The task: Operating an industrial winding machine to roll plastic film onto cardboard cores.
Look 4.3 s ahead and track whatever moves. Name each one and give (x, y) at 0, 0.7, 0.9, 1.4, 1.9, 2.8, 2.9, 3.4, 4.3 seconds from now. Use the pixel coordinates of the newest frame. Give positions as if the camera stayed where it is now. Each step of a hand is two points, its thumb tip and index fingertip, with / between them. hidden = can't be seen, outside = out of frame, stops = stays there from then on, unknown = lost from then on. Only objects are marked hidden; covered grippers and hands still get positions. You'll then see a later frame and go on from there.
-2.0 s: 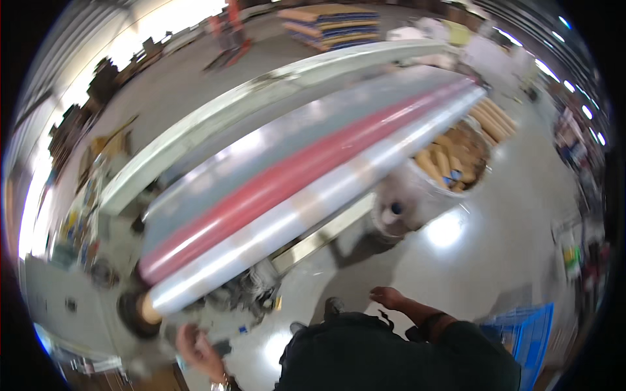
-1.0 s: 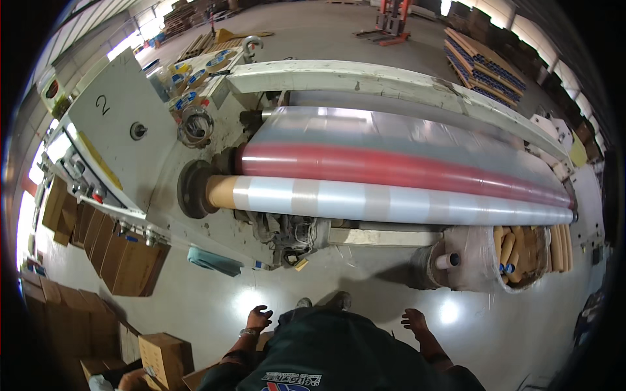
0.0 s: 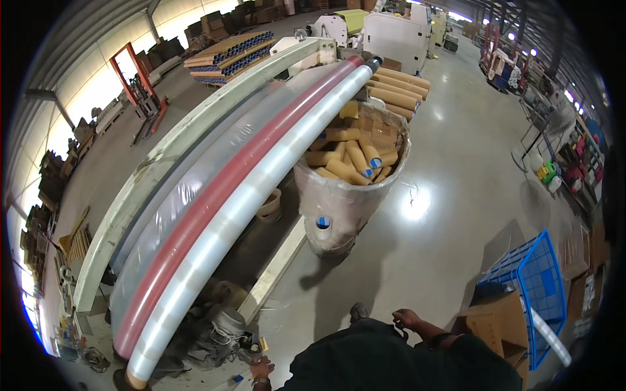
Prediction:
left hand: (262, 358)/(264, 355) (309, 288)/(306, 290) (323, 255)/(319, 257) (346, 239)/(343, 243) (380, 218)/(375, 223) (424, 214)/(419, 220) (425, 214)/(419, 221) (424, 215)/(419, 221) (426, 221)/(419, 227)
right hand: (393, 314)/(393, 316) (428, 248)/(426, 252) (439, 248)/(437, 253) (451, 201)/(449, 207) (448, 161)/(447, 168) (441, 148)/(441, 154) (441, 148)/(440, 154) stops

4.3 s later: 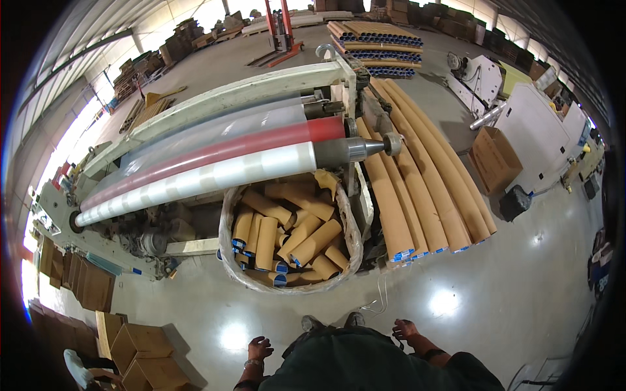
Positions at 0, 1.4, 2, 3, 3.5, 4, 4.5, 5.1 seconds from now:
left hand: (269, 343)/(265, 338) (271, 345)/(266, 338) (273, 343)/(269, 338) (170, 282)/(167, 270) unknown
right hand: (396, 320)/(394, 324) (395, 318)/(392, 322) (396, 318)/(394, 322) (379, 311)/(379, 314) (377, 318)/(376, 322) (369, 320)/(367, 325) (351, 330)/(351, 336) (257, 305)/(261, 310)

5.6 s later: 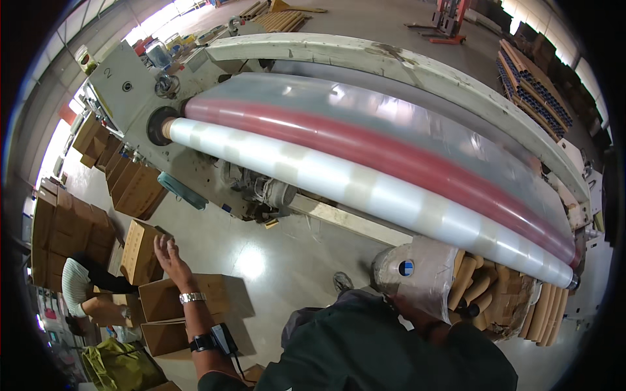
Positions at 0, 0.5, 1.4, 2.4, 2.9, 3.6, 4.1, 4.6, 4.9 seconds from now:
left hand: (169, 244)/(159, 236) (120, 179)/(115, 173) (111, 140)/(102, 137) (113, 132)/(102, 129) (115, 130)/(103, 124) (113, 133)/(103, 127) (115, 144)/(109, 138) (117, 146)/(113, 139) (118, 144)/(114, 137)
right hand: (386, 303)/(386, 304) (336, 287)/(336, 292) (294, 284)/(296, 288) (264, 280)/(267, 283) (232, 284)/(237, 287) (227, 290)/(231, 294) (230, 291)/(235, 294) (226, 282)/(231, 286) (226, 285)/(231, 288)

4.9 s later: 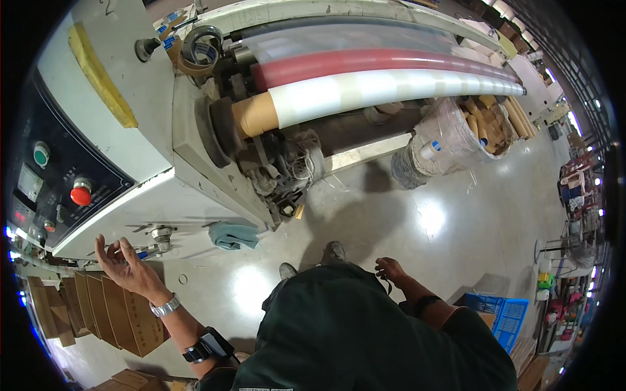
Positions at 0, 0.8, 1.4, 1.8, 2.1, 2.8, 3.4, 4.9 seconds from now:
white film roll on cardboard core: (396, 85) (396, 85) (396, 85) (396, 85) (396, 85) (396, 85) (396, 85) (410, 94)
blue-handled valve lever: (142, 255) (142, 255) (142, 255) (142, 255) (121, 263) (95, 271) hidden hidden
left hand: (122, 240)/(101, 237) (129, 250)/(108, 247) (137, 260)/(117, 257) (139, 276)/(122, 274) (136, 258)/(119, 254) (100, 273)/(99, 269) (303, 183)/(289, 154) (336, 106)/(324, 73)
right hand: (379, 260)/(376, 263) (378, 258)/(376, 262) (380, 251)/(379, 255) (340, 227)/(338, 225) (218, 248)/(202, 228) (172, 249)/(176, 242) (381, 207)/(378, 201) (419, 17)/(420, 22)

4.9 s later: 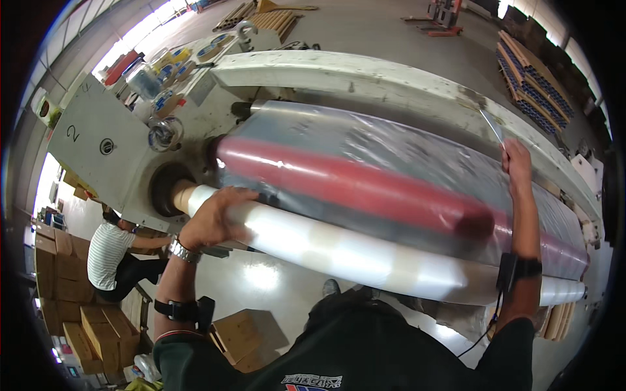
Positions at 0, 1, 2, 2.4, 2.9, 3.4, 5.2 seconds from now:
white film roll on cardboard core: (367, 260) (362, 262) (506, 288) (504, 292) (491, 286) (452, 280) (533, 276)
thin metal cutting knife: (492, 127) hidden hidden (578, 278) (593, 253) (487, 118) hidden
left hand: (245, 229)/(254, 190) (224, 171)/(224, 164) (415, 246)/(405, 243) (391, 237)/(379, 232) (413, 248)/(408, 239) (422, 278)/(422, 258) (469, 279)/(459, 257)
right hand: (503, 140)/(500, 149) (228, 185)/(229, 185) (556, 277)/(555, 276) (579, 284)/(578, 283) (593, 259)/(592, 260) (495, 126)/(490, 126) (557, 296)/(571, 284)

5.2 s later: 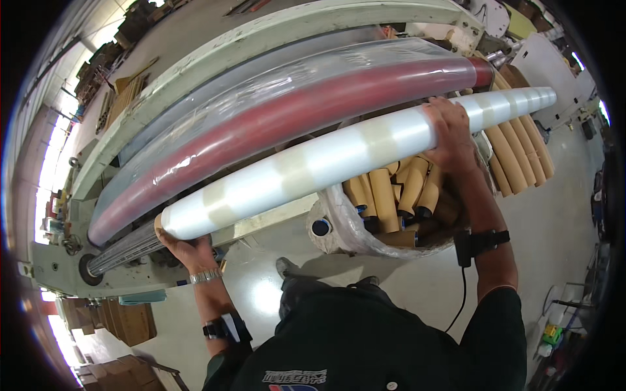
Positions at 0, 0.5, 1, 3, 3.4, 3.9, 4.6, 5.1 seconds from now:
white film roll on cardboard core: (347, 152) (430, 125) (496, 95) (583, 106) hidden hidden outside outside
left hand: (157, 232)/(165, 217) (179, 227)/(157, 221) (347, 153)/(330, 134) (581, 120)/(581, 122) unknown
right hand: (426, 141)/(425, 106) (430, 134)/(425, 111) (511, 114)/(515, 89) (572, 170)/(576, 166) (578, 224)/(586, 228) (570, 331)/(567, 337) outside outside

